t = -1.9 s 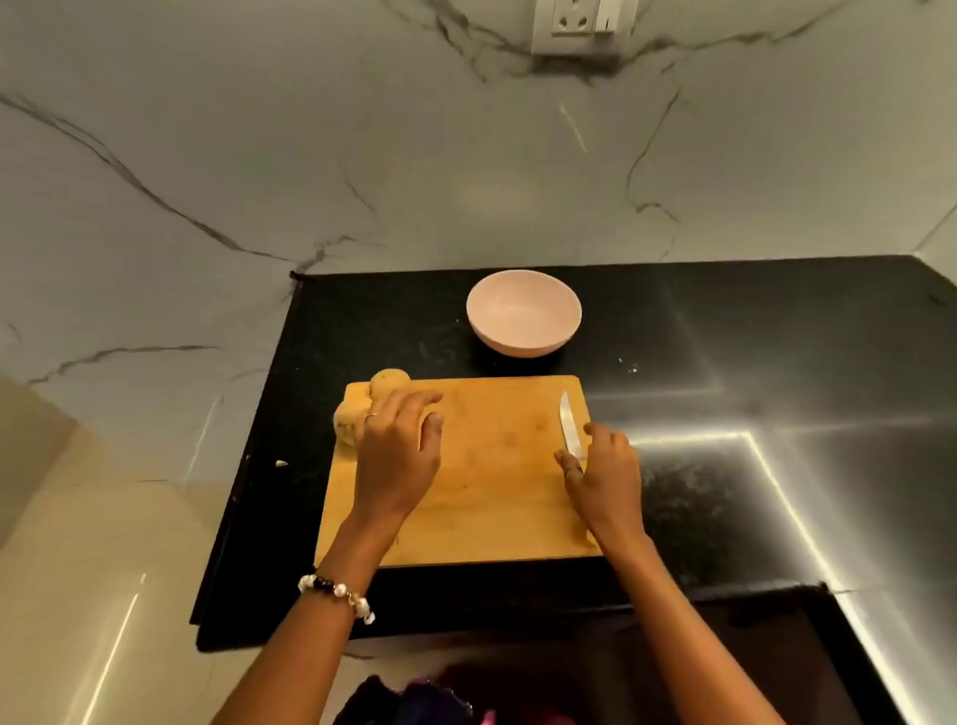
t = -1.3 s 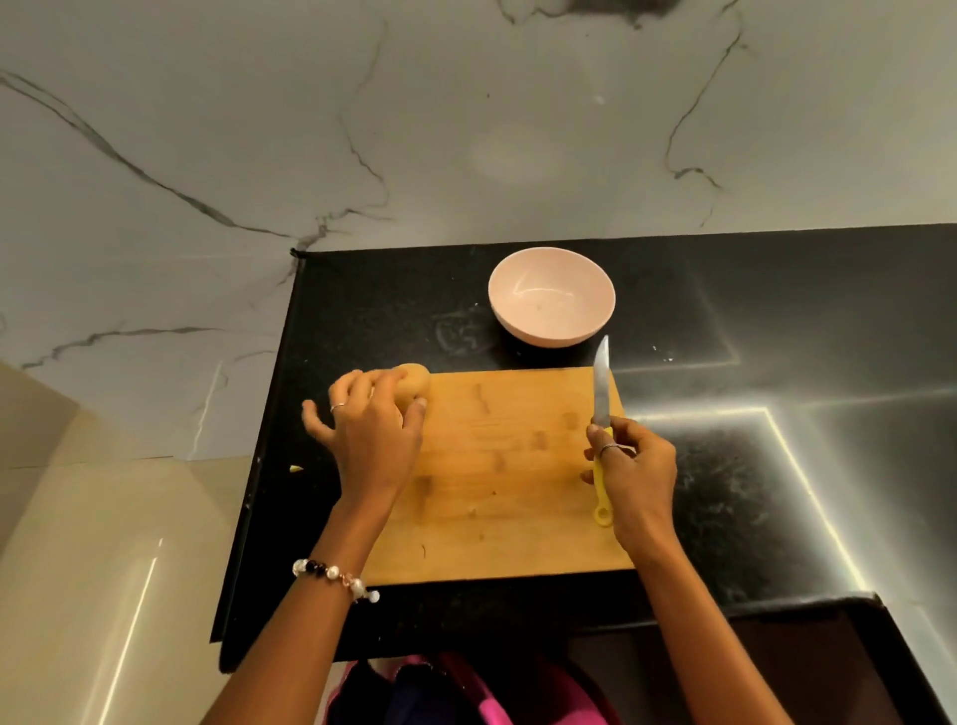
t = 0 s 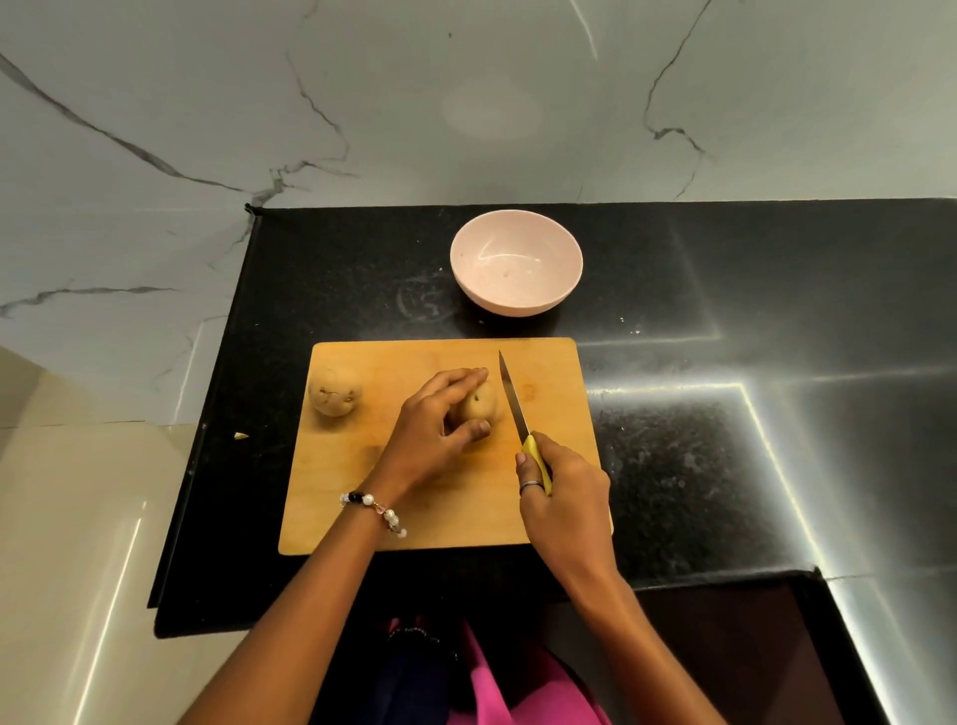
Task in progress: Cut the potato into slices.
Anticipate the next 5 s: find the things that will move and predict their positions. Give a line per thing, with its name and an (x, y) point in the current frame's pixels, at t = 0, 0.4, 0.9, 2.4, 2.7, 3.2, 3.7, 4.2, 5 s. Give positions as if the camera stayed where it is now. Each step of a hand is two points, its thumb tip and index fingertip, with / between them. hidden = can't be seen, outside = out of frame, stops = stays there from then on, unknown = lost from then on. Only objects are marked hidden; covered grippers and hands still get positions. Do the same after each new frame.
yellow-handled knife: (525, 433) (520, 445) (514, 441) (503, 424) (510, 462) (528, 435) (509, 439) (500, 433) (498, 463)
right hand: (522, 445)/(534, 416) (520, 460)/(525, 437) (519, 493)/(521, 471) (515, 438)/(506, 421) (519, 513)/(524, 470) (531, 445)/(532, 421) (514, 453)/(517, 423) (513, 454)/(506, 428) (516, 525)/(519, 480)

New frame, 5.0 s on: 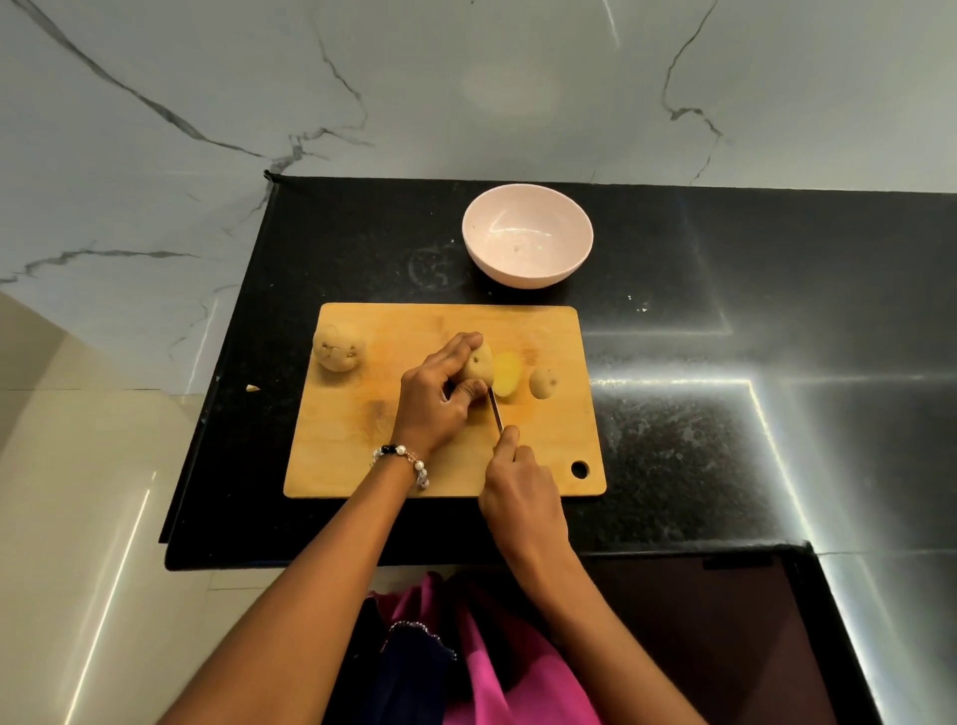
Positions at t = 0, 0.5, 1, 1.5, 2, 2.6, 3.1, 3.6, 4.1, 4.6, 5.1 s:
yellow-handled knife: (499, 425) (534, 389) (509, 397) (505, 396) (506, 394) (496, 392) (492, 395) (510, 401) (499, 391) (491, 385) (482, 377)
right hand: (514, 484)/(519, 443) (541, 409)/(544, 373) (512, 408)/(520, 373) (508, 411)/(515, 377) (507, 408)/(513, 381) (508, 412)/(500, 399) (501, 410)/(494, 391) (522, 435)/(524, 395) (501, 401)/(508, 377) (500, 404)/(497, 378) (483, 391)/(477, 387)

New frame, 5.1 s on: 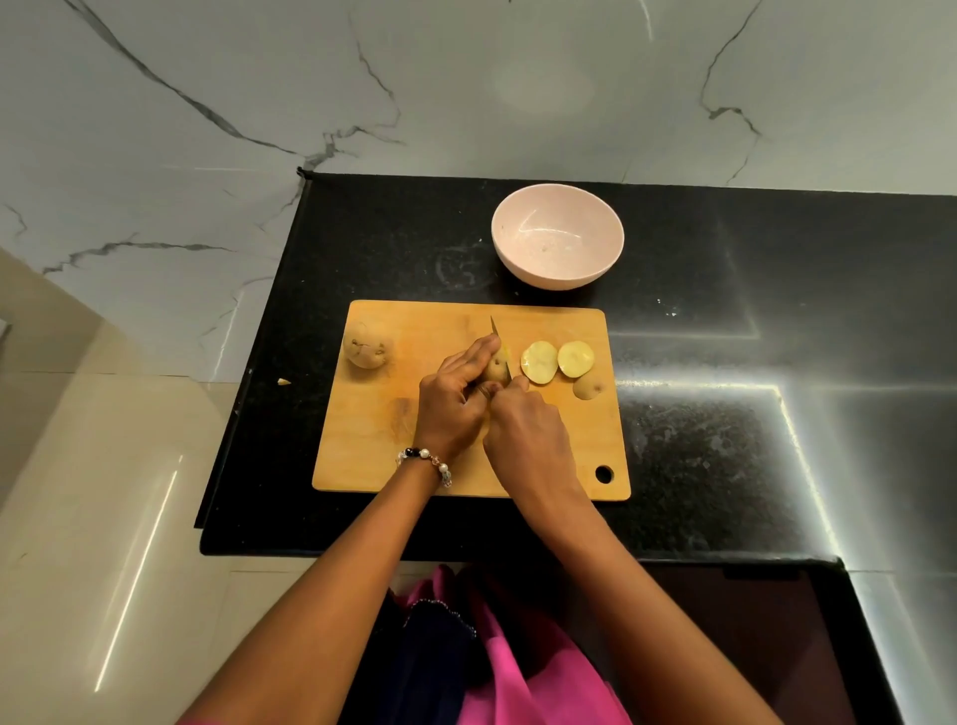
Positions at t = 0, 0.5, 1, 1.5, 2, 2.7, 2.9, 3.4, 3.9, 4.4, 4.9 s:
yellow-handled knife: (510, 380) (507, 395) (535, 394) (520, 393) (509, 385) (509, 397) (500, 386) (517, 408) (531, 391) (514, 396) (504, 387)
left hand: (489, 384)/(493, 338) (493, 383)/(491, 338) (495, 378)/(485, 333) (492, 380)/(486, 336) (486, 381)/(483, 340) (482, 383)/(484, 339) (485, 383)/(483, 340) (485, 370)/(474, 333) (512, 381)/(485, 338) (495, 393)/(482, 335) (486, 381)/(470, 329)
right hand: (511, 393)/(504, 388) (518, 417)/(516, 395) (544, 421)/(548, 383) (522, 411)/(528, 380) (514, 405)/(512, 386) (515, 416)/(504, 407) (503, 396)/(493, 387) (533, 442)/(535, 397) (534, 401)/(535, 382) (516, 407)/(512, 402) (504, 407)/(510, 374)

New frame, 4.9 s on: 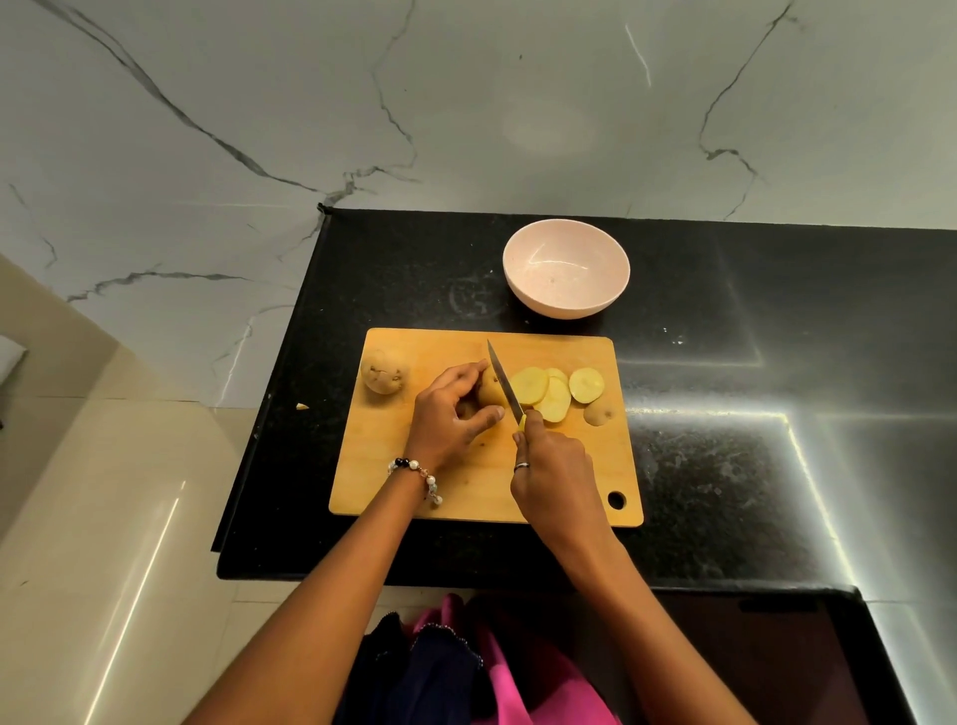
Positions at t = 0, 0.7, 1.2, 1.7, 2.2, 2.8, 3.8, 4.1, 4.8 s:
yellow-handled knife: (517, 413) (549, 410) (531, 427) (526, 416) (512, 409) (507, 401) (529, 411) (512, 410) (503, 404)
left hand: (499, 406)/(483, 356) (475, 385)/(491, 359) (517, 399)/(501, 369) (499, 402)/(479, 349) (493, 399)/(476, 351) stops
right hand: (518, 432)/(523, 400) (553, 422)/(551, 401) (536, 442)/(529, 439) (527, 427)/(522, 418) (521, 436)/(516, 408) (522, 418)/(512, 397) (532, 421)/(534, 393) (512, 425)/(514, 399) (517, 421)/(503, 401)

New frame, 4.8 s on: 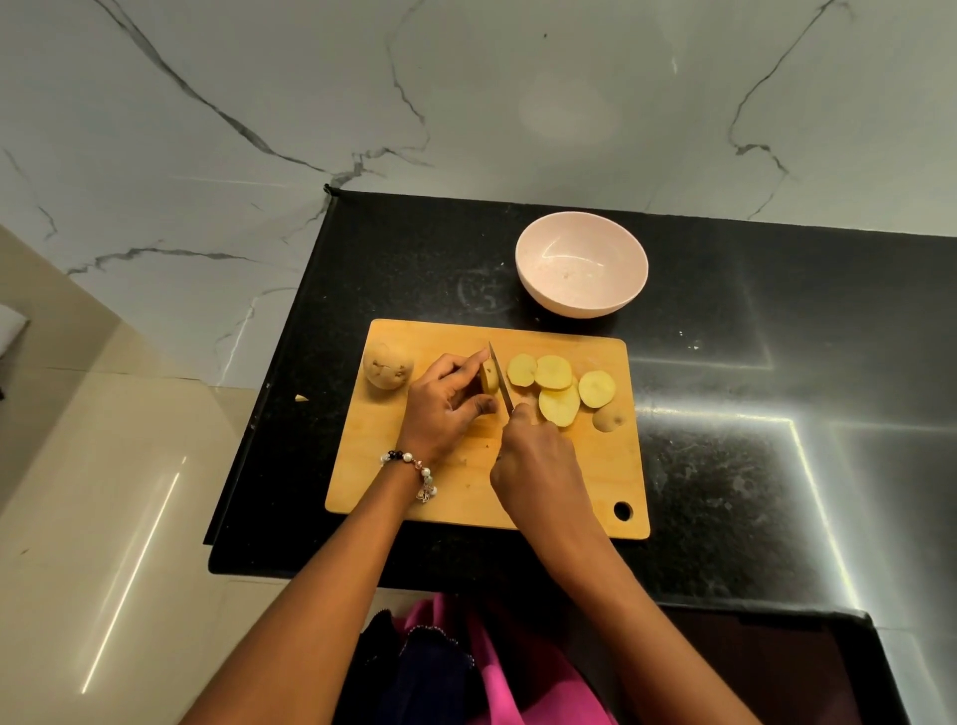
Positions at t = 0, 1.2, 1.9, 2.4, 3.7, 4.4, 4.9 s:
yellow-handled knife: (510, 408) (531, 417) (516, 418) (509, 401) (499, 405) (497, 419) (505, 443)
right hand: (525, 427)/(511, 405) (531, 428)/(533, 400) (515, 433)/(517, 411) (523, 421)/(513, 402) (507, 420)/(494, 412) (506, 435)/(499, 424) (521, 521)/(527, 477)

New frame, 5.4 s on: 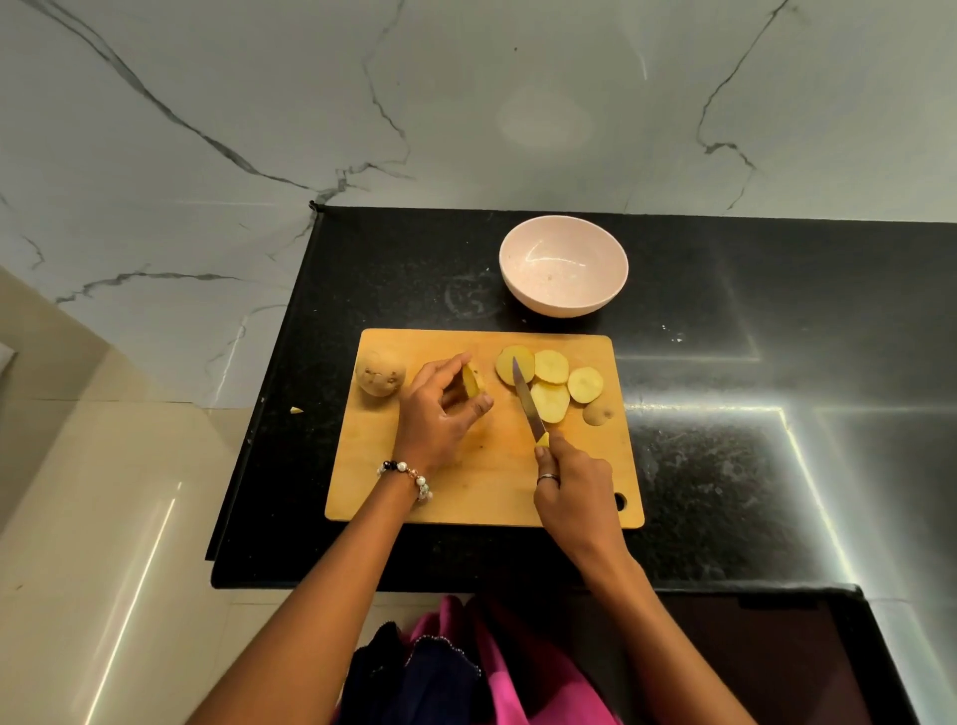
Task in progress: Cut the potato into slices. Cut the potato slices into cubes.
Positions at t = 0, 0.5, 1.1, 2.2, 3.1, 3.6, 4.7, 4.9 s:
yellow-handled knife: (538, 431) (515, 453) (513, 448) (508, 461) (499, 443) (500, 451) (497, 455) (499, 461)
potato: (470, 381) (474, 410) stops
left hand: (490, 396)/(467, 351) (487, 427)/(466, 369) (494, 422)/(465, 362) (492, 423)/(467, 361) (485, 421)/(465, 359) (479, 424)/(460, 360) (479, 428)/(455, 360) (478, 423)/(482, 376)
right hand: (541, 443)/(535, 431) (517, 467)/(525, 428) (514, 474)/(522, 432) (518, 511)/(520, 445) (508, 482)/(511, 421) (509, 482)/(514, 421) (508, 490)/(511, 425) (508, 501)/(510, 434)

